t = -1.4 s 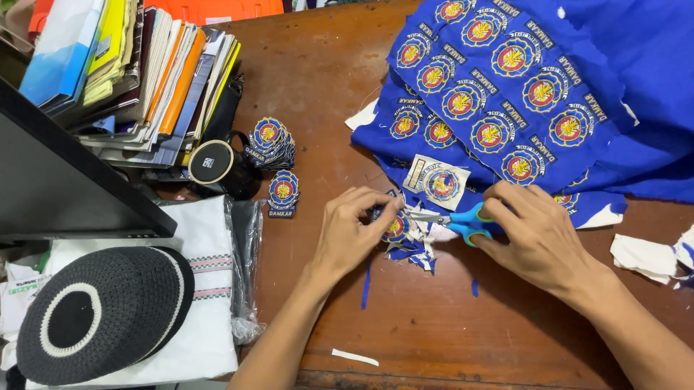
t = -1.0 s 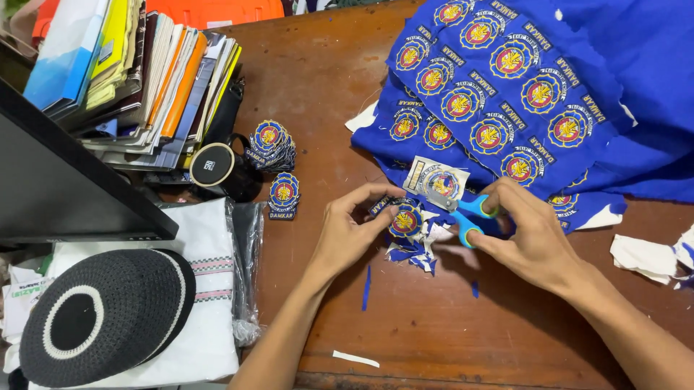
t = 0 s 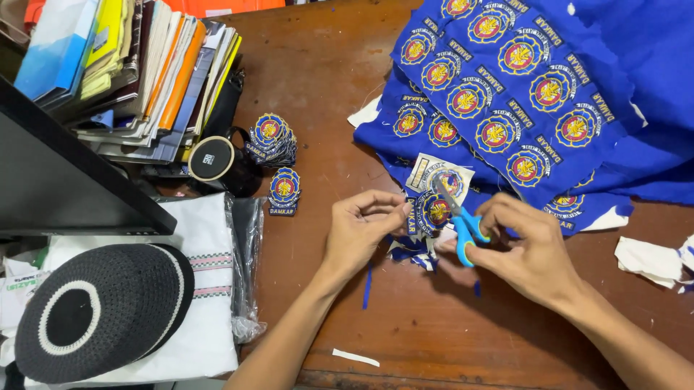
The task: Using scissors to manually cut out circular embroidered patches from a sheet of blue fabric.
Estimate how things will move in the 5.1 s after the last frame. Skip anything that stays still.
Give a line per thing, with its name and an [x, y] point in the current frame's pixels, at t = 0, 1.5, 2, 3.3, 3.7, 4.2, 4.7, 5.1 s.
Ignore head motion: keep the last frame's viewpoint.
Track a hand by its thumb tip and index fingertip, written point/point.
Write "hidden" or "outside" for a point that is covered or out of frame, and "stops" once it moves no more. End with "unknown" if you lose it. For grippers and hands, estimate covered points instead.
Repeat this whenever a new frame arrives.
blue-handled scissors: [459, 216] [443, 236] [442, 236] [440, 240] [440, 239] [441, 238] [444, 236] [447, 237]
left hand: [409, 210]/[408, 203] [409, 206]/[407, 197] [406, 209]/[405, 203] [404, 217]/[396, 218] stops
right hand: [463, 246]/[490, 244] [449, 258]/[479, 255] [453, 258]/[480, 255] [448, 267]/[478, 260] [452, 267]/[479, 259] [451, 261]/[478, 261] [454, 256]/[480, 253] [452, 257]/[479, 251]

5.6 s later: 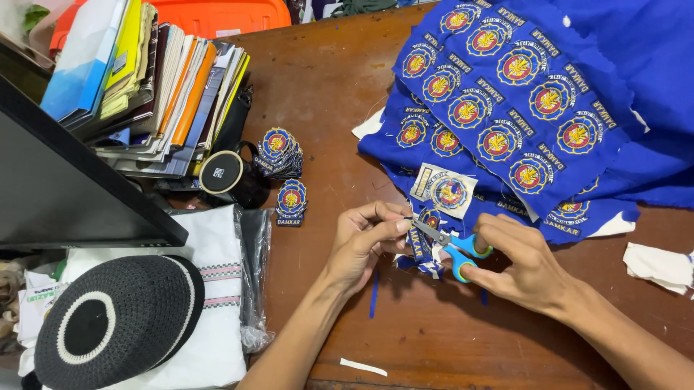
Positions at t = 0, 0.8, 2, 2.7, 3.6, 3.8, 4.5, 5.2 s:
blue-handled scissors: [450, 243] [453, 239] [456, 245] [470, 224] [470, 216] [476, 211] [470, 213] [459, 239]
round embroidered DAMKAR patch: [425, 230] [428, 234] [422, 256] [430, 260] [442, 237] [433, 228] [405, 225] [386, 226]
left hand: [408, 223]/[405, 224] [409, 224]/[406, 225] [408, 240]/[400, 241] [414, 247]/[412, 245] [439, 250]/[432, 223] [431, 236]/[425, 217] [402, 228]/[405, 222] [416, 230]/[409, 220]
right hand: [456, 262]/[484, 258] [460, 257]/[487, 255] [473, 258]/[493, 248] [454, 244]/[476, 251] [466, 244]/[490, 243] [462, 239]/[488, 240] [459, 235]/[471, 237] [454, 271]/[466, 268]

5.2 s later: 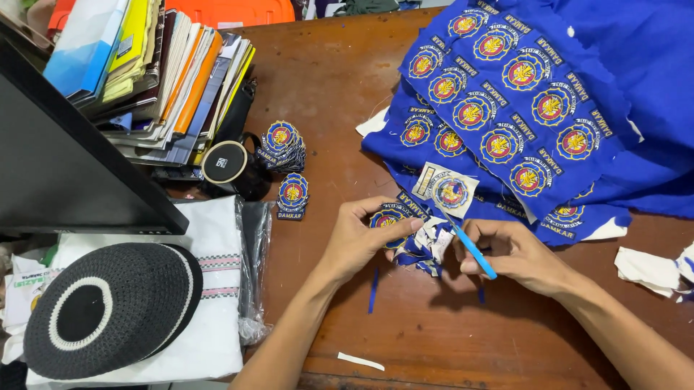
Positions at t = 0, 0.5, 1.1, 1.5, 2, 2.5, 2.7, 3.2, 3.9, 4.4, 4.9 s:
blue-handled scissors: [462, 237] [455, 247] stops
left hand: [422, 226]/[415, 216] [417, 215]/[409, 210] [412, 221]/[404, 222] [415, 218]/[406, 218] [421, 217]/[412, 219] [420, 218]/[412, 219] [419, 218]/[412, 218] [419, 213]/[412, 214] [422, 216]/[414, 216] [424, 217]/[417, 215] [418, 212]/[417, 214]
right hand: [457, 268]/[468, 266] [452, 276]/[466, 275] [454, 276]/[468, 277] [452, 276]/[469, 276] [447, 273]/[470, 275] [449, 280]/[471, 278] [447, 275]/[470, 277] [447, 279]/[469, 279] [446, 278]/[468, 278] [446, 275]/[469, 277] [447, 283]/[471, 282]

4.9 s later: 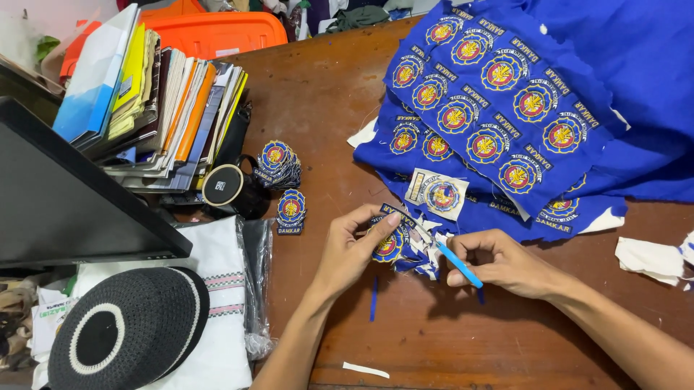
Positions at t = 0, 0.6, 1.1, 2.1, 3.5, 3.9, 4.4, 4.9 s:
blue-handled scissors: [444, 249] [442, 251] [443, 254] [443, 255] [441, 251] [442, 253] [442, 250] [460, 219]
round embroidered DAMKAR patch: [388, 237] [389, 239] [391, 248] [390, 253] [393, 249] [394, 251] [392, 250] [388, 232]
left hand: [404, 218]/[405, 219] [398, 221]/[397, 217] [407, 230]/[401, 225] [407, 233]/[403, 232] [408, 227]/[409, 225] [410, 232]/[411, 227] [409, 230]/[410, 227] [395, 228]/[393, 206]
right hand: [440, 286]/[464, 283] [439, 286]/[462, 282] [440, 288]/[465, 283] [443, 291]/[466, 287] [439, 283]/[465, 281] [439, 285]/[464, 282] [439, 280]/[464, 279] [452, 241]/[474, 249]

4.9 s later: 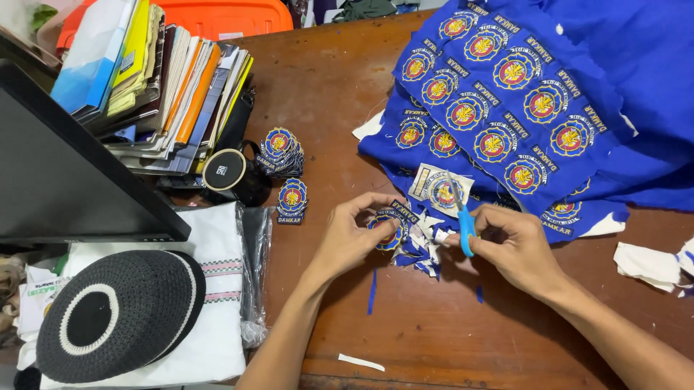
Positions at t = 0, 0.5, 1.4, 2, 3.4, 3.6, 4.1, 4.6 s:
blue-handled scissors: [464, 217] [474, 206] [466, 209] [460, 210] [450, 244] [448, 244] [444, 249] [444, 249]
round embroidered DAMKAR patch: [391, 226] [390, 216] [395, 219] [386, 209] [381, 195] stops
left hand: [399, 222]/[398, 200] [402, 219]/[398, 196] [405, 220]/[407, 205] [399, 212]/[398, 185] [401, 212]/[399, 191] [409, 211]/[400, 195] [405, 216]/[399, 193] [403, 210]/[398, 194]
right hand: [455, 238]/[477, 247] [478, 223]/[498, 218] [511, 352]/[452, 333] [457, 231]/[482, 226] [452, 274]/[470, 273] [448, 276]/[463, 279] stops

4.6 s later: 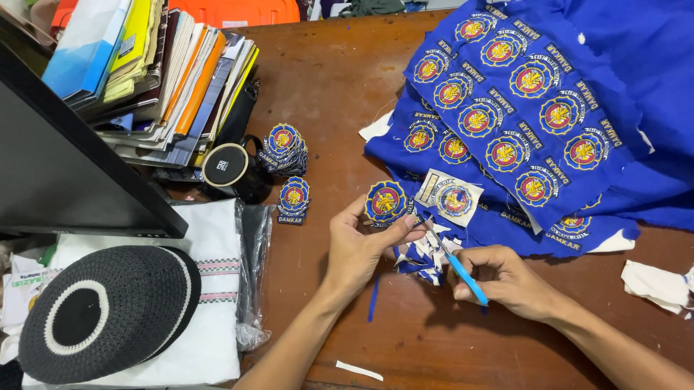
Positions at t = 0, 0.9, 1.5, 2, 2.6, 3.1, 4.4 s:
blue-handled scissors: [452, 260] [452, 260] [451, 259] [452, 259] [453, 260] [452, 260] [485, 215]
left hand: [414, 219]/[408, 201] [412, 217]/[405, 205] [413, 217]/[405, 201] [413, 218]/[405, 202] [416, 221]/[407, 205] [417, 222]/[409, 203] [400, 216]/[403, 192]
right hand: [453, 293]/[475, 294] [454, 294]/[475, 296] [449, 291]/[476, 294] [451, 293]/[473, 295] [453, 292]/[471, 297] [450, 290]/[474, 294] [492, 231]/[517, 233]

